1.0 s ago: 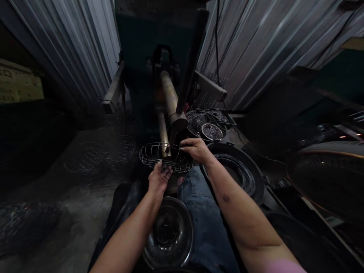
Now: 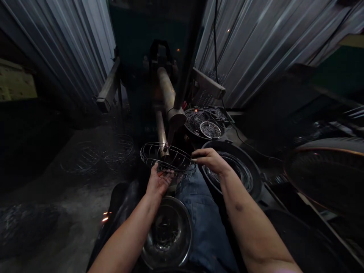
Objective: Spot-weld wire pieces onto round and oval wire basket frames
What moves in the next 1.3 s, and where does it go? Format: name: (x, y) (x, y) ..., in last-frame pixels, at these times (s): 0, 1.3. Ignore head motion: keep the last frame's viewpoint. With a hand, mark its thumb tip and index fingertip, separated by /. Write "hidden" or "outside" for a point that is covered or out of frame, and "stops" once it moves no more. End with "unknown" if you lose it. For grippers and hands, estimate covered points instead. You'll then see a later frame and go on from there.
left hand: (157, 163)/(164, 167) (172, 171)/(160, 156)
right hand: (192, 160)/(190, 156) (185, 155)/(184, 153)

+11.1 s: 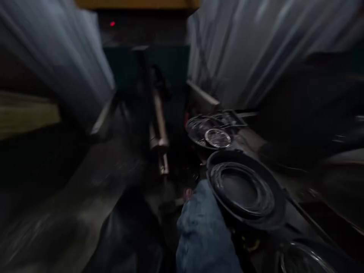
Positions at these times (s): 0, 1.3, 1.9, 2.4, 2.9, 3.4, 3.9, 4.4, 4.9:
round wire basket with crossbars: hidden (117, 174) (116, 173) (104, 232) outside outside (141, 265) (141, 250) (141, 245)

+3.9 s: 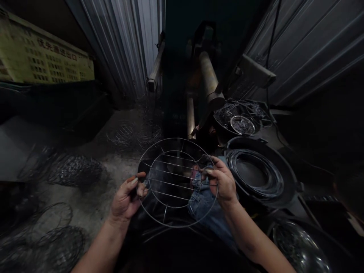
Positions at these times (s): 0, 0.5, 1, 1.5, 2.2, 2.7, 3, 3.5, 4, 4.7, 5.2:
round wire basket with crossbars: (177, 182) (175, 176) (174, 174) (176, 168) (176, 171) (171, 176) (181, 179) (177, 184) (174, 184) (174, 185) (169, 185)
left hand: (139, 180)/(143, 174) (139, 169)/(143, 160) (140, 172)/(142, 165) (153, 179)/(149, 167) (158, 181)/(160, 179) (162, 186)/(146, 157) (174, 168)/(166, 152) (172, 157)/(169, 154) (168, 157)/(165, 155) (158, 161)/(159, 158) (156, 155)/(158, 149)
right hand: (208, 170)/(208, 158) (207, 171)/(208, 159) (203, 170)/(205, 159) (204, 170)/(209, 159) (204, 171)/(207, 160) (189, 185)/(189, 183) (211, 173)/(204, 175) (206, 173)/(207, 176) (204, 172)/(205, 174) (202, 175)/(202, 173) (200, 175)/(202, 165)

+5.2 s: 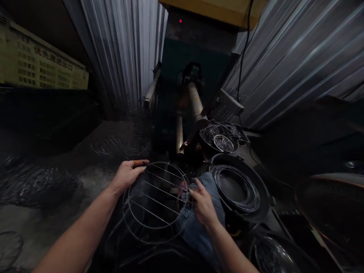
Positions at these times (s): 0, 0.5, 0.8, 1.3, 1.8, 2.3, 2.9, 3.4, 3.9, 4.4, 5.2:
round wire basket with crossbars: (157, 200) (162, 176) (170, 163) (204, 144) (205, 143) (204, 142) (214, 148) (209, 147) (195, 143) (164, 169) (171, 181)
left hand: (147, 168)/(149, 162) (156, 146)/(157, 131) (170, 132)/(169, 119) (197, 107)/(193, 102) (187, 102)/(182, 103) (186, 97)/(180, 100) (210, 106)/(199, 99) unknown
right hand: (188, 189)/(190, 179) (184, 167)/(185, 165) (180, 167)/(181, 168) (195, 170)/(198, 174) (202, 170)/(205, 173) (201, 168)/(205, 171) (198, 169)/(198, 170) (199, 171)/(200, 172) (194, 167)/(195, 168) (191, 168)/(191, 167) (223, 184)/(224, 177)

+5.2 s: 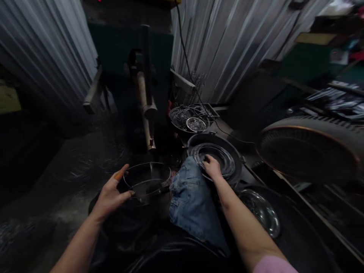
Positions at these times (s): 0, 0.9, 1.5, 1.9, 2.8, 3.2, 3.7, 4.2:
round wire basket with crossbars: (147, 182) (159, 187) (154, 190) (154, 190) (150, 190) (148, 169) (153, 161) (152, 153)
single wire ring: (215, 161) (217, 161) (254, 172) (231, 181) (158, 207) (146, 161) (151, 153) (149, 147)
left hand: (134, 189)/(128, 165) (146, 189)/(141, 166) (183, 207)/(185, 188) (184, 197)/(182, 178) (137, 199)/(134, 178) (137, 172)/(135, 154) (144, 164)/(147, 157) (141, 159)/(143, 152)
right hand: (201, 164)/(201, 158) (235, 171)/(232, 168) (275, 182)/(267, 179) (230, 216)/(215, 207) (156, 176)/(150, 174) (158, 163)/(153, 167) (165, 149)/(162, 150) (161, 145)/(159, 147)

